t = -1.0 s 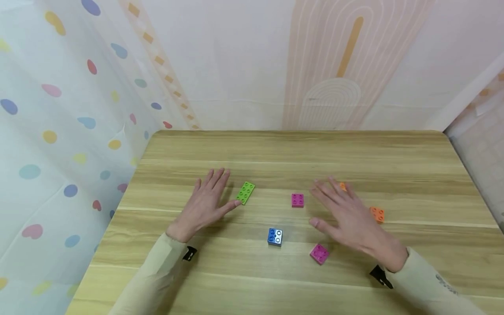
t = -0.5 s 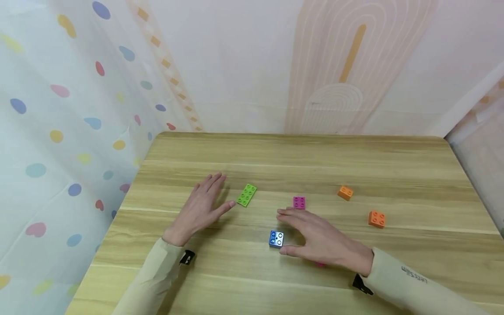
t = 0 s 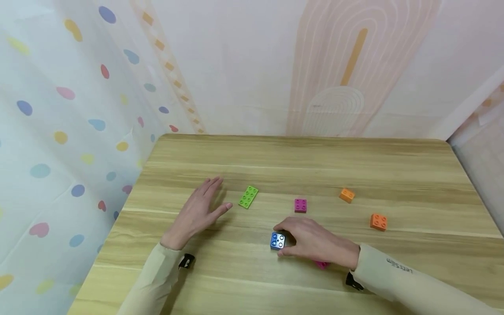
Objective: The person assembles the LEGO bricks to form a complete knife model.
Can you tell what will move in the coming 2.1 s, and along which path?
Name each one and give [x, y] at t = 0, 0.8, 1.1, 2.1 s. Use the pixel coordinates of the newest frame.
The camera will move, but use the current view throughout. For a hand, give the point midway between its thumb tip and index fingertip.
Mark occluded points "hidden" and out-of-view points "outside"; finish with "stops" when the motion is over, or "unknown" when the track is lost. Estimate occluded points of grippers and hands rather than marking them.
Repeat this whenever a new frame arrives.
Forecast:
blue square brick: [277, 242] [296, 236] stops
left hand: [215, 191] [224, 193] [233, 195] [237, 200]
right hand: [264, 240] [283, 233] stops

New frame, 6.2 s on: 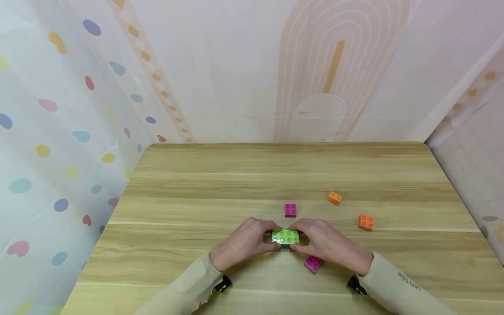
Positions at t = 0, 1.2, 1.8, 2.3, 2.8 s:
left hand: [269, 239] [268, 237] [266, 230] stops
right hand: [278, 239] [275, 238] [274, 230] stops

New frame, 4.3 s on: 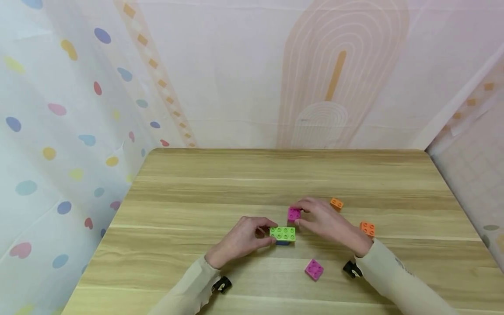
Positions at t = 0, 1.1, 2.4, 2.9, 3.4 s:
magenta square brick: [295, 214] [284, 231] stops
right hand: [282, 213] [270, 231] [271, 231] [273, 232] [275, 228]

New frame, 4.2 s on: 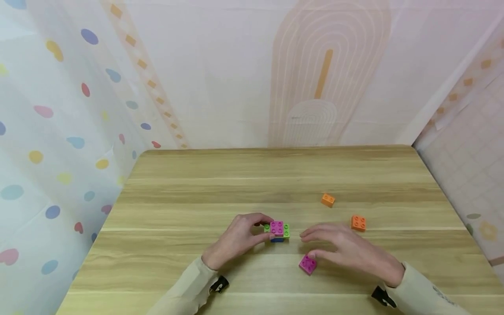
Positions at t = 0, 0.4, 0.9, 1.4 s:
right hand: [293, 245] [293, 260] [293, 266] [293, 254]

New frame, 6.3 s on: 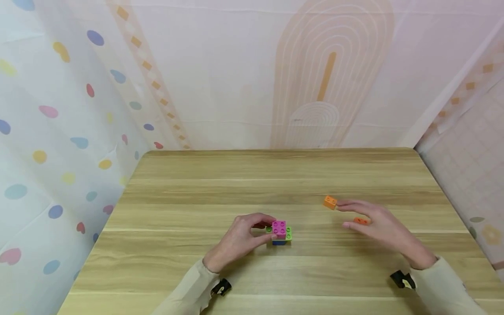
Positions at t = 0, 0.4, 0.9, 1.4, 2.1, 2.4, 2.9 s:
orange square brick: [361, 222] [361, 222] [361, 225] [353, 221] [325, 213] [313, 212] [293, 217]
right hand: [327, 216] [341, 217] [346, 223] [339, 218] [314, 212] [301, 212] [282, 217]

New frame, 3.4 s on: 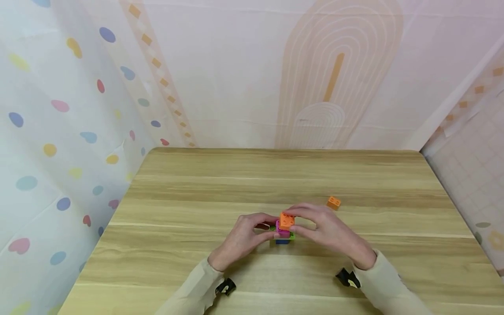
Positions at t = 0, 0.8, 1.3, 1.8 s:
lime green flat plate: [290, 236] [288, 238] [274, 230] [274, 230]

